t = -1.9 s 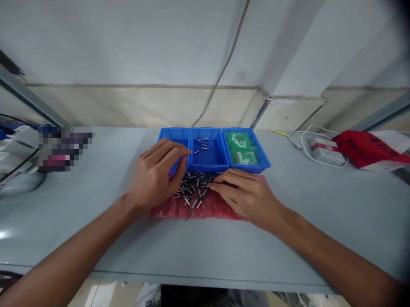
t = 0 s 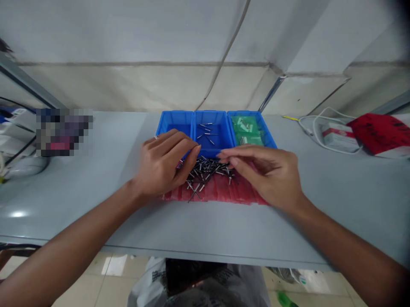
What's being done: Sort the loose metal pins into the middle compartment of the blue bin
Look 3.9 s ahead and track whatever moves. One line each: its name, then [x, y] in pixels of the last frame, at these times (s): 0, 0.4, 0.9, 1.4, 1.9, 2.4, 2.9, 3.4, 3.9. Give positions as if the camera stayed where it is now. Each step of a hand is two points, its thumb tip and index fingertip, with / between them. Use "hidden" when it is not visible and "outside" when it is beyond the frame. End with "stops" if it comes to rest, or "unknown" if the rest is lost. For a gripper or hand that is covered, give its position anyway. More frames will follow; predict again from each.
small metal pin: hidden hidden hidden hidden hidden [217, 158] [218, 140] hidden hidden
left hand: [196, 152]/[195, 155] [196, 151]/[194, 156] [195, 149]/[195, 150] [196, 153]/[202, 145] [198, 153]/[203, 145] [209, 164]/[210, 161] [200, 149]/[204, 146] [194, 145]/[200, 143] [195, 147]/[201, 145]
right hand: [232, 160]/[223, 151] [229, 168]/[214, 167] [225, 170]/[213, 169] [219, 175]/[207, 176] [222, 172]/[207, 168] [230, 160]/[227, 155] [238, 147]/[235, 137] [221, 173]/[209, 172] [221, 176]/[208, 174]

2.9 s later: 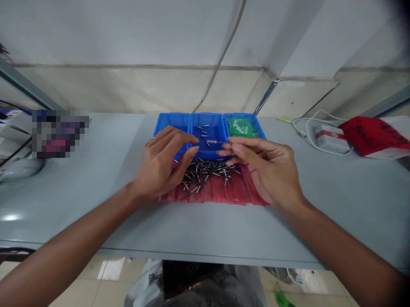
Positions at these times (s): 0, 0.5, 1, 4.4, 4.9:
left hand: [195, 151]/[199, 147] [190, 147]/[195, 145] [190, 149]/[196, 146] [188, 148]/[192, 146] [187, 143]/[192, 142]
right hand: [232, 149]/[229, 140] [217, 174]/[205, 173] [216, 177]/[204, 176] unknown

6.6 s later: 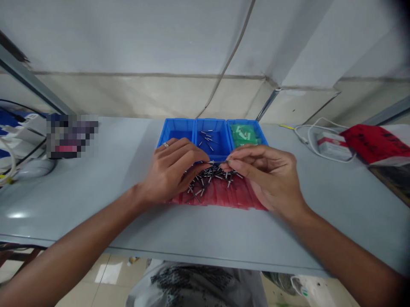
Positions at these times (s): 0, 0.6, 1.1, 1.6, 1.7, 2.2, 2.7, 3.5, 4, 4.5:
small metal pin: hidden hidden hidden hidden hidden hidden hidden [217, 164] [216, 145] hidden
left hand: [206, 167]/[206, 163] [193, 150]/[196, 140] [196, 160]/[202, 155] [207, 170]/[210, 159] [206, 169]/[210, 163] [205, 165]/[207, 161] [198, 157]/[203, 150] [207, 170]/[209, 167] [198, 159]/[202, 156] [199, 160]/[201, 158]
right hand: [231, 165]/[234, 157] [238, 155]/[232, 140] [224, 173]/[215, 173] [232, 163]/[226, 160] [232, 164]/[229, 159] [231, 162]/[230, 156] [220, 177]/[208, 176] [230, 165]/[229, 162] [235, 155]/[230, 145] [221, 175]/[211, 175]

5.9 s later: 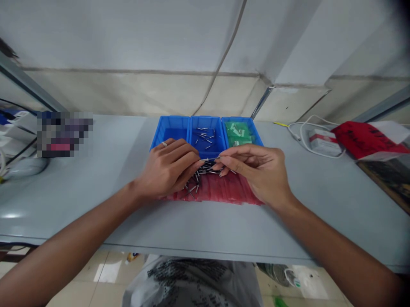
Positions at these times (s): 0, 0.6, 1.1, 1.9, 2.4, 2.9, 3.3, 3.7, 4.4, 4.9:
small metal pin: hidden hidden [212, 162] [217, 154] hidden hidden hidden hidden hidden hidden
left hand: [200, 164]/[198, 165] [195, 159]/[189, 164] [200, 164]/[195, 164] [196, 161]/[196, 161] [191, 157]/[193, 157] [193, 159]/[194, 158] [201, 167]/[201, 163] [203, 167]/[200, 164] [201, 169]/[200, 165] [197, 166]/[192, 169]
right hand: [222, 159]/[222, 155] [214, 174]/[201, 173] [220, 163]/[216, 163] [225, 155]/[223, 149] [218, 173]/[206, 171] [222, 163]/[214, 164] [220, 165]/[219, 161] [222, 161]/[221, 158] stops

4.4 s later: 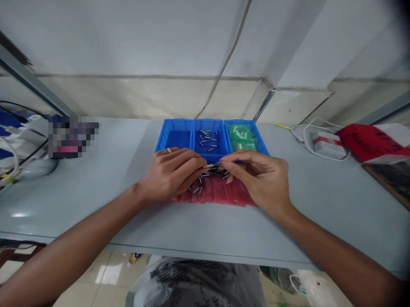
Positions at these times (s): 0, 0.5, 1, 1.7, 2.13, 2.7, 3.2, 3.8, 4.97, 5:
left hand: [205, 172]/[203, 168] [201, 168]/[195, 171] [200, 165]/[192, 172] [205, 171]/[203, 169] [201, 170]/[192, 175] [198, 166]/[190, 174] [204, 169]/[205, 160] [204, 170]/[201, 168] [197, 161]/[204, 147] [196, 161]/[203, 149]
right hand: [224, 164]/[224, 161] [225, 162]/[224, 158] [220, 175]/[208, 171] [225, 167]/[225, 161] [226, 164]/[227, 158] [217, 176]/[208, 174] [223, 166]/[215, 163] [226, 166]/[223, 161] [222, 176]/[210, 177] [223, 175]/[211, 175]

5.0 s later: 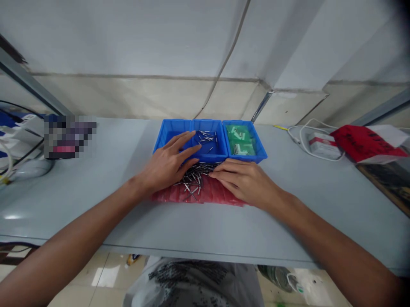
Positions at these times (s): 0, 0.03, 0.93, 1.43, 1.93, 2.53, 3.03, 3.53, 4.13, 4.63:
left hand: [195, 161]/[202, 147] [194, 161]/[201, 149] [189, 160]/[199, 154] [194, 161]/[200, 150] [192, 156]/[198, 149] [198, 168]/[207, 155] [200, 171]/[201, 169] [195, 164]/[184, 175] [194, 162]/[180, 175] [194, 162]/[179, 175]
right hand: [220, 176]/[209, 177] [221, 175]/[210, 175] [223, 174]/[212, 171] [223, 174]/[211, 173] [221, 176]/[209, 172] [223, 169]/[212, 158] [225, 166]/[220, 162] [233, 154]/[225, 139] [201, 201]/[186, 195] [199, 213]/[195, 211]

